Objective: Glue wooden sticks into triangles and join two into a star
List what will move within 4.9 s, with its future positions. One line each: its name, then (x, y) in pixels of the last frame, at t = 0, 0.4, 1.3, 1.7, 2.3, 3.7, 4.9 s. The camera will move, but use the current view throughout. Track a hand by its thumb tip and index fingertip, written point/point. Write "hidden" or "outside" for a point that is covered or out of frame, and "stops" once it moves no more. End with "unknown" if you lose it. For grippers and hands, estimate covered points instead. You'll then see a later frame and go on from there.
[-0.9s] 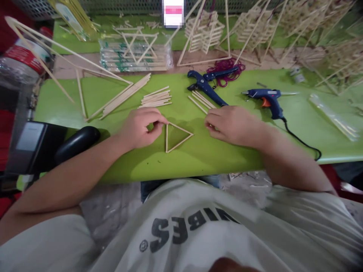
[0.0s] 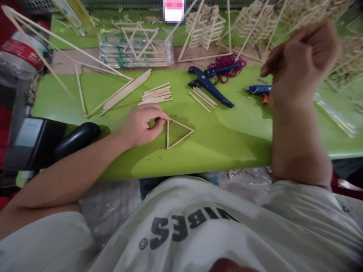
left hand: (165, 121)/(171, 124) (165, 121)/(171, 124) (166, 121)/(172, 126) (166, 122)/(172, 126) (165, 122)/(171, 127) (162, 127)/(168, 115) (165, 134)/(170, 113)
right hand: (281, 60)/(250, 87) (332, 31)/(337, 39) (211, 113)/(206, 110) (208, 117)/(205, 114) (201, 117)/(201, 117) (193, 137)/(191, 120) (186, 138)/(188, 128)

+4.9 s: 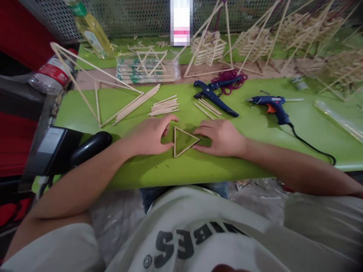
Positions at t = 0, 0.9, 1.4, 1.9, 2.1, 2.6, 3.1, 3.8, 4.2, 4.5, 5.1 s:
left hand: (171, 143)/(177, 122) (174, 141)/(176, 121) (174, 148)/(176, 122) (174, 149)/(176, 125) (173, 149)/(176, 125) (172, 149)/(177, 140) (172, 147)/(174, 156) (170, 147)/(175, 155) stops
right hand: (193, 146)/(194, 136) (192, 148)/(196, 136) (191, 146)/(196, 138) (191, 145)/(196, 140) (191, 145)/(195, 140) (192, 145)/(196, 139) (193, 144)/(192, 145) (192, 141)/(194, 144) stops

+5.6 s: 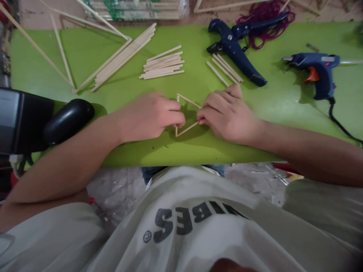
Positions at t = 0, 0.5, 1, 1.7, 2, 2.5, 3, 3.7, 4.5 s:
small wooden stick triangle: (188, 115) (188, 109) (188, 106) (188, 105) (188, 105) (190, 107) stops
left hand: (167, 113)/(174, 127) (167, 110)/(175, 121) (168, 109)/(175, 119) (172, 110)/(177, 118) (169, 108)/(175, 119) (170, 110)/(178, 118) stops
right hand: (200, 115)/(202, 117) (203, 107)/(203, 112) (206, 104)/(204, 111) (206, 104)/(205, 109) (207, 103)/(206, 109) (205, 102)/(206, 109) (207, 103)/(205, 104) (207, 106)/(203, 109) (209, 106)/(200, 110)

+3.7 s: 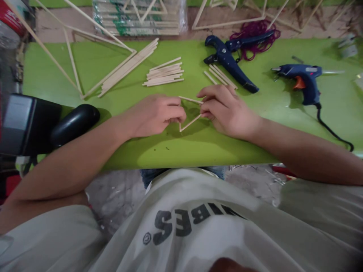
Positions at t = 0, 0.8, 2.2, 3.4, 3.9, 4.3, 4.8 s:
small wooden stick triangle: (191, 111) (191, 110) (192, 108) (196, 110) (198, 108) (194, 113) (193, 110)
left hand: (173, 115)/(179, 124) (172, 114)/(179, 123) (173, 112)/(180, 121) (180, 120)/(184, 123) (188, 111)/(174, 107) (184, 110)/(187, 101) (171, 89)/(189, 96)
right hand: (205, 111)/(201, 114) (206, 110)/(199, 114) (203, 117)/(194, 100) (206, 120)/(202, 108) (204, 119)/(199, 109) (202, 119)/(196, 110) (200, 120)/(195, 103)

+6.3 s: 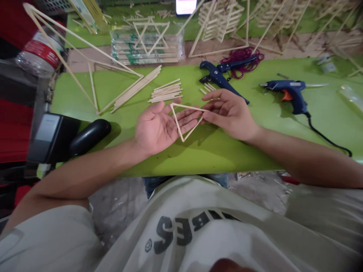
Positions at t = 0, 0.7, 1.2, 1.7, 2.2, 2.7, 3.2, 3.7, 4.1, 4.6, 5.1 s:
small wooden stick triangle: (187, 119) (189, 121) (190, 129) (191, 136) (191, 135) (191, 136) (191, 136) (193, 136) (191, 138) (191, 141) (189, 136)
left hand: (165, 102)/(183, 97) (168, 96)/(187, 100) (188, 115)/(192, 117) (184, 113)/(182, 112) (196, 125)/(194, 127) (199, 125)/(192, 128) (202, 120)/(192, 129) (198, 130)/(197, 125) (211, 134)/(198, 129) (202, 138)/(198, 135) (200, 126)/(192, 124)
right hand: (201, 119)/(203, 101) (201, 124)/(207, 99) (203, 129)/(206, 107) (201, 136)/(207, 112) (201, 138)/(207, 108) (200, 137)/(208, 108) (202, 134)/(208, 106) (202, 137)/(209, 108) (198, 142)/(209, 113) (207, 129)/(214, 107) (293, 37)/(271, 33)

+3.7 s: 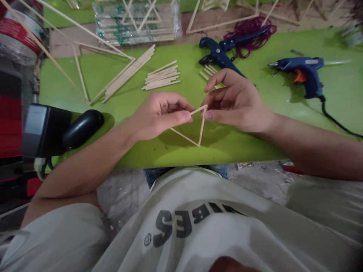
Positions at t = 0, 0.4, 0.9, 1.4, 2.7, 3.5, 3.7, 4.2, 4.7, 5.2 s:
small wooden stick triangle: (191, 125) (188, 127) (189, 131) (185, 125) (179, 97) (192, 125) (191, 125) (191, 127) (195, 120) (205, 98)
left hand: (197, 118)/(195, 113) (211, 122)/(197, 117) (201, 127)/(196, 124) (198, 112)/(189, 111) (170, 69)/(161, 84) (196, 125)/(192, 119) (196, 122)/(191, 118) (194, 124)/(193, 119) (195, 113)/(193, 119) (181, 110)/(181, 106)
right hand: (201, 125)/(209, 93) (196, 132)/(208, 98) (205, 115)/(214, 89) outside (193, 117)/(195, 105) (204, 129)/(202, 120) (202, 129)/(201, 120) (202, 130)/(204, 124) (209, 109)/(208, 110) (225, 77)/(223, 90)

